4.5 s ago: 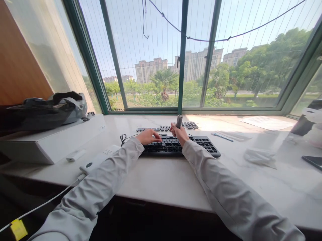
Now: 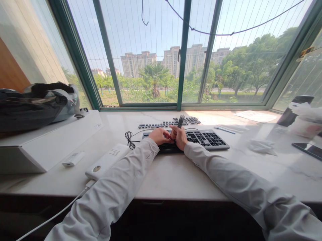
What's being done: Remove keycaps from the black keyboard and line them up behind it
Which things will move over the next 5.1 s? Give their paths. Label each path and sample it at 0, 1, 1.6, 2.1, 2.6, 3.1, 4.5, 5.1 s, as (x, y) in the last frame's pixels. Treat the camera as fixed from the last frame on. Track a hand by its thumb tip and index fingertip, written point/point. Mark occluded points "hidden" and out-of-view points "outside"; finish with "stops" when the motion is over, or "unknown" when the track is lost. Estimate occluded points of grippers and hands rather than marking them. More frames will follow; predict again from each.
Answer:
dark keycap puller tool: (180, 123) (186, 119) (175, 135) (174, 135) (176, 134) (179, 129) (176, 133) (176, 133)
left hand: (174, 143)/(171, 140) (172, 138)/(171, 134) (169, 135)/(170, 131) (170, 135)/(172, 132) (170, 135)/(172, 131) (170, 133)/(170, 129) (161, 122)/(160, 121) (162, 123)/(161, 121)
right hand: (170, 126)/(178, 133) (176, 121)/(182, 129) (179, 136)/(174, 132) (179, 136)/(174, 132) (180, 134)/(175, 130) (182, 128)/(180, 126) (183, 134)/(182, 133) (183, 134)/(181, 133)

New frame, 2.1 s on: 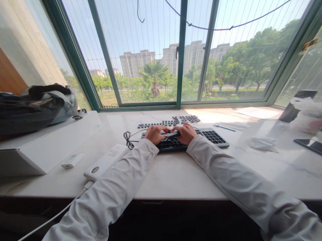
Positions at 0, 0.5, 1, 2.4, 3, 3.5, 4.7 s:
dark keycap puller tool: (173, 134) (174, 133) (178, 128) (175, 132) (175, 132) (175, 132) (172, 116)
left hand: (169, 135)/(170, 131) (168, 135)/(171, 130) (168, 132)/(168, 128) (160, 121)/(159, 120) (161, 123)/(160, 120) (162, 120)/(161, 118) (170, 135)/(167, 134)
right hand: (177, 135)/(173, 131) (178, 133)/(174, 129) (180, 127)/(179, 125) (182, 132)/(181, 132) (182, 133)/(180, 131) (181, 132)/(181, 131) (167, 117)/(165, 121)

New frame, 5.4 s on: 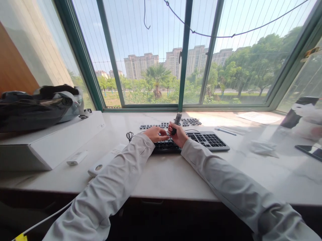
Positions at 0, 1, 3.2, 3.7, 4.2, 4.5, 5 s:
dark keycap puller tool: (177, 122) (175, 122) (169, 123) (171, 124) (168, 126) (169, 127) (175, 124)
right hand: (170, 121)/(171, 126) (168, 124)/(171, 130) (164, 127)/(163, 132) (165, 127)/(166, 132) (163, 130)/(165, 136) (163, 129)/(166, 136) (171, 127)/(175, 132)

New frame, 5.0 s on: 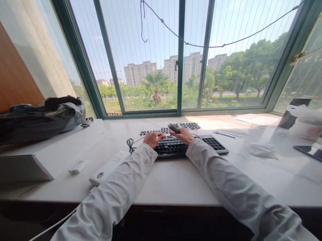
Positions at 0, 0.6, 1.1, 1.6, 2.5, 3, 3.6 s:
dark keycap puller tool: (174, 129) (174, 129) (174, 130) (183, 120) stops
black keycap: (164, 136) (168, 134) (167, 134) (159, 133) (158, 127) (159, 131) hidden
left hand: (166, 136)/(164, 138) (169, 137)/(168, 132) (167, 136)/(166, 133) (160, 135)/(157, 132) (160, 129)/(158, 126) (161, 130)/(159, 128) (166, 123)/(164, 124)
right hand: (170, 132)/(174, 136) (170, 135)/(175, 138) (170, 133)/(171, 136) (177, 123)/(176, 127) (176, 122)/(175, 127) (175, 123)/(174, 127) (176, 120)/(176, 127)

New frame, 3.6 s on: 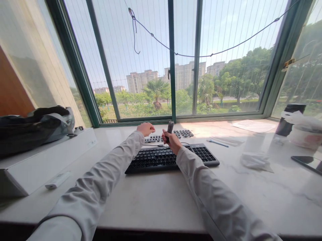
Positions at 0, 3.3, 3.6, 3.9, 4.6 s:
dark keycap puller tool: (170, 130) (153, 142) (156, 136) (159, 139) (158, 141)
left hand: (155, 132)/(154, 132) (151, 158)/(151, 156) (152, 152)/(152, 149) (153, 147)/(152, 145) (153, 147)/(153, 143)
right hand: (162, 130)/(163, 136) (145, 145)/(149, 153) (149, 137)/(154, 146) (154, 145)/(157, 146) (157, 145)/(159, 147)

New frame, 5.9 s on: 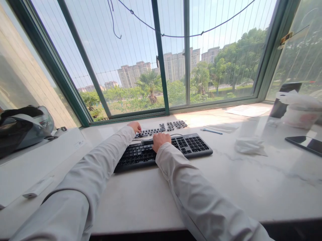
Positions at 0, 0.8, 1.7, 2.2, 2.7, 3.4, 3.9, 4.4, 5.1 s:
dark keycap puller tool: (149, 142) (150, 137) (142, 134) (140, 134) (138, 135) (136, 136) (133, 139) (149, 127) (149, 131)
left hand: (141, 134)/(141, 131) (139, 134)/(138, 133) (137, 151)/(138, 151) (135, 153)/(137, 152) (138, 153)/(138, 151) (138, 153)/(137, 152) (137, 153)/(137, 150) (138, 141)/(140, 140) (140, 140)/(141, 136)
right hand: (154, 144)/(154, 141) (155, 137)/(156, 136) (134, 135)/(134, 138) (132, 134)/(134, 140) unknown

